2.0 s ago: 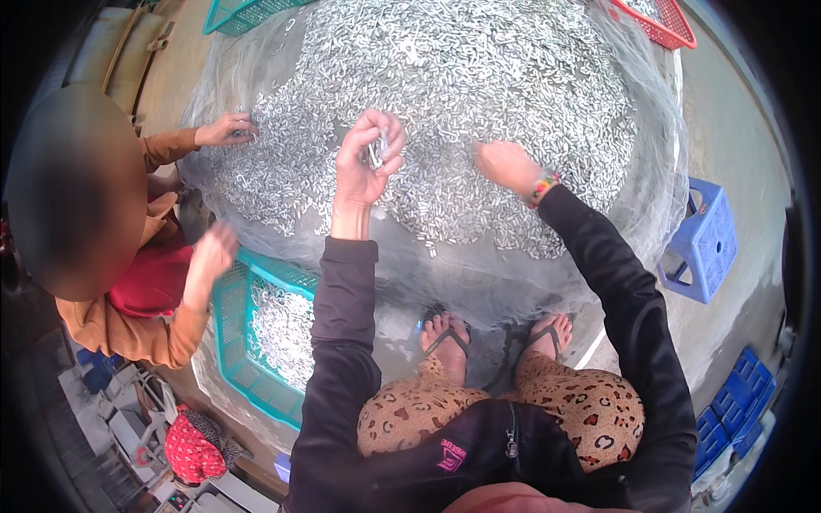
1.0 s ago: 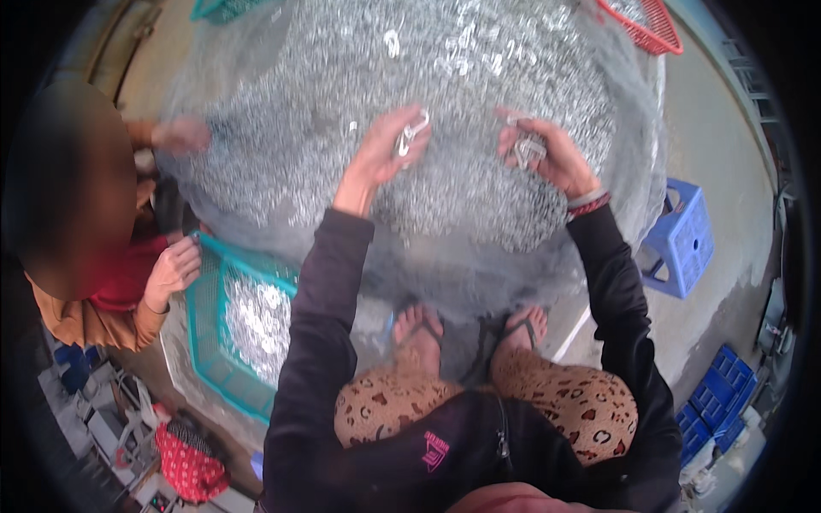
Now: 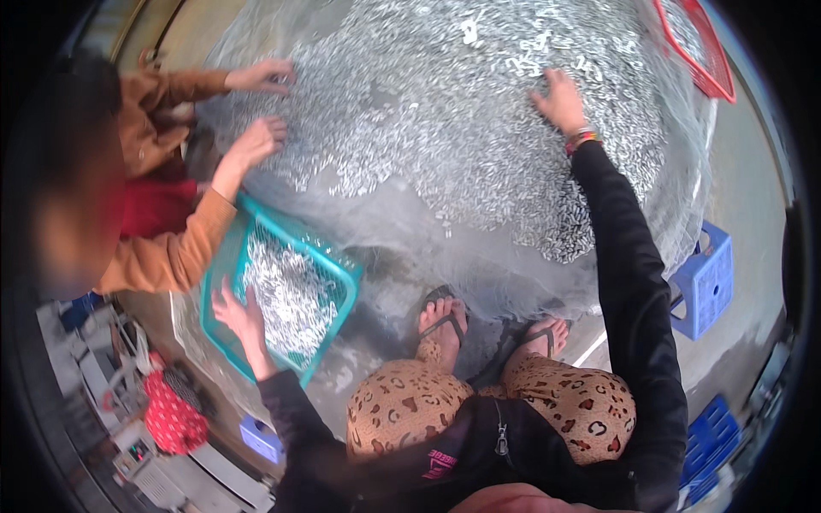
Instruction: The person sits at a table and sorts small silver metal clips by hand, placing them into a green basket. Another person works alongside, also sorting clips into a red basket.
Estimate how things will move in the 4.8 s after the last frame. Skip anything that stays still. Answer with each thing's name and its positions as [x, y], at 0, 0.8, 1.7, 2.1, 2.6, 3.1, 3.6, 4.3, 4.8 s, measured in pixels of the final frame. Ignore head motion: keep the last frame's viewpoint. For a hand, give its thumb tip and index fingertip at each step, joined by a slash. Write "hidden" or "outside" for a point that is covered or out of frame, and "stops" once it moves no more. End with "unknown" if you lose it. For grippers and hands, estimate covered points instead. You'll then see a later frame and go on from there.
handful of silver metal clips: hidden hidden hidden hidden [586, 182] [609, 188] [633, 196] hidden hidden
left hand: [244, 288]/[223, 279] [515, 137]/[534, 124] [497, 108]/[504, 110] [528, 147]/[515, 135] [522, 122]/[539, 123] [548, 146]/[536, 136] [527, 135]/[523, 125] [546, 129]/[541, 136] [506, 128]/[500, 115]
right hand: [532, 89]/[543, 71] [587, 169]/[581, 147] [573, 189]/[569, 154] [570, 186]/[572, 178] [596, 167]/[584, 161] [558, 192]/[567, 197] [637, 180]/[633, 191] [552, 138]/[544, 147] [506, 159]/[511, 155]

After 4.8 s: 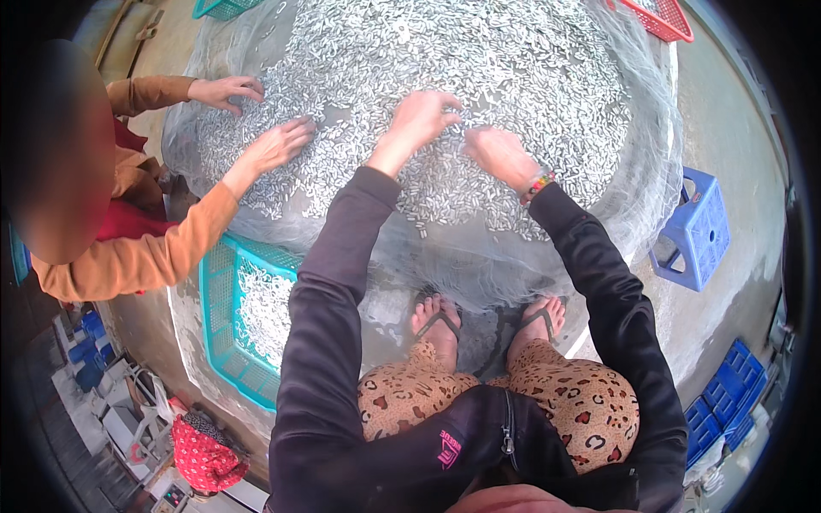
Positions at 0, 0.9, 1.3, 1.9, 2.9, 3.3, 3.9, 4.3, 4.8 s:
handful of silver metal clips: hidden hidden [462, 109] hidden [525, 132] hidden hidden hidden hidden
handful of silver metal clips: hidden hidden hidden [597, 142] [629, 204] [643, 200] [667, 194] [639, 173] [601, 148]
left hand: [460, 118]/[453, 107] [481, 134]/[465, 129] [459, 100]/[451, 110] [575, 172]/[569, 169] [552, 115]/[552, 125] [532, 146]/[525, 140] [535, 169]/[521, 157] [468, 91]/[474, 110] [432, 80]/[422, 95]
right hand: [467, 149]/[472, 143] [519, 134]/[517, 131] [555, 147]/[561, 159] [609, 143]/[604, 148] [637, 165]/[631, 163] [574, 183]/[579, 183] [671, 196]/[666, 188] [526, 89]/[519, 87] [500, 118]/[498, 111]

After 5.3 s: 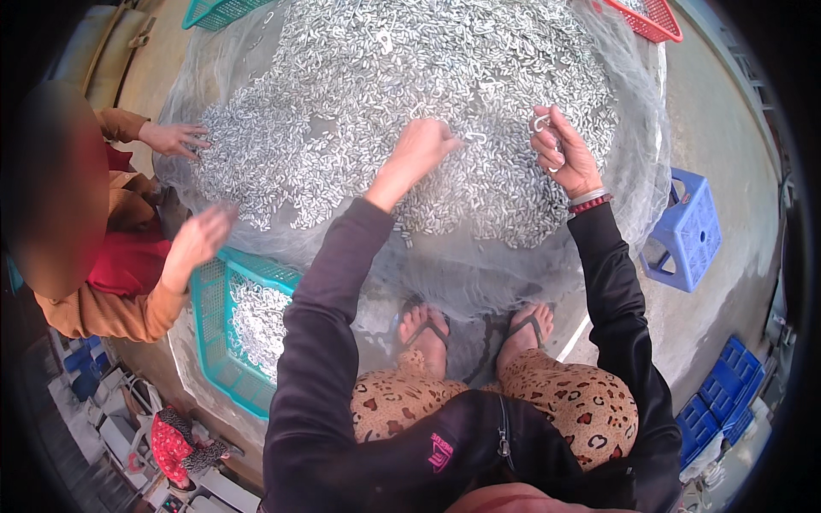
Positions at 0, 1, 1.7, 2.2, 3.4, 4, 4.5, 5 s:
handful of silver metal clips: [545, 131] hidden [548, 160] [530, 143] [487, 150] hidden hidden hidden
left hand: [462, 144]/[447, 140] [384, 109]/[399, 110] [419, 125]/[412, 120] [436, 129]/[440, 142] [305, 263]/[295, 254] [366, 165]/[351, 126] [471, 165]/[477, 133] [427, 152]/[420, 142]
right hand: [555, 108]/[529, 108] [482, 133]/[482, 139] [542, 120]/[518, 122] [537, 126]/[519, 107] [482, 119]/[479, 127] [470, 152]/[467, 142] [514, 166]/[500, 139] [510, 166]/[508, 157]

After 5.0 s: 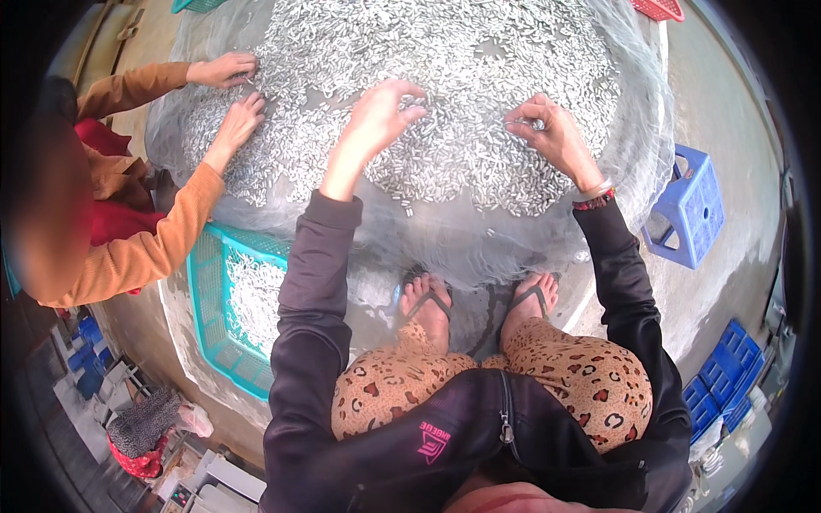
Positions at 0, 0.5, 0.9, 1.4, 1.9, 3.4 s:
handful of silver metal clips: hidden hidden [538, 126] [564, 134] [592, 144] hidden
left hand: [428, 115]/[420, 105] [476, 128]/[475, 117] [489, 136]/[485, 130] [471, 133]/[460, 126] [510, 147]/[506, 146] [416, 110]/[413, 113]
right hand: [513, 129]/[511, 120] [530, 128]/[523, 115] [538, 120]/[529, 108] [523, 126]/[522, 113] [596, 133]/[582, 128] [441, 112]/[442, 105]

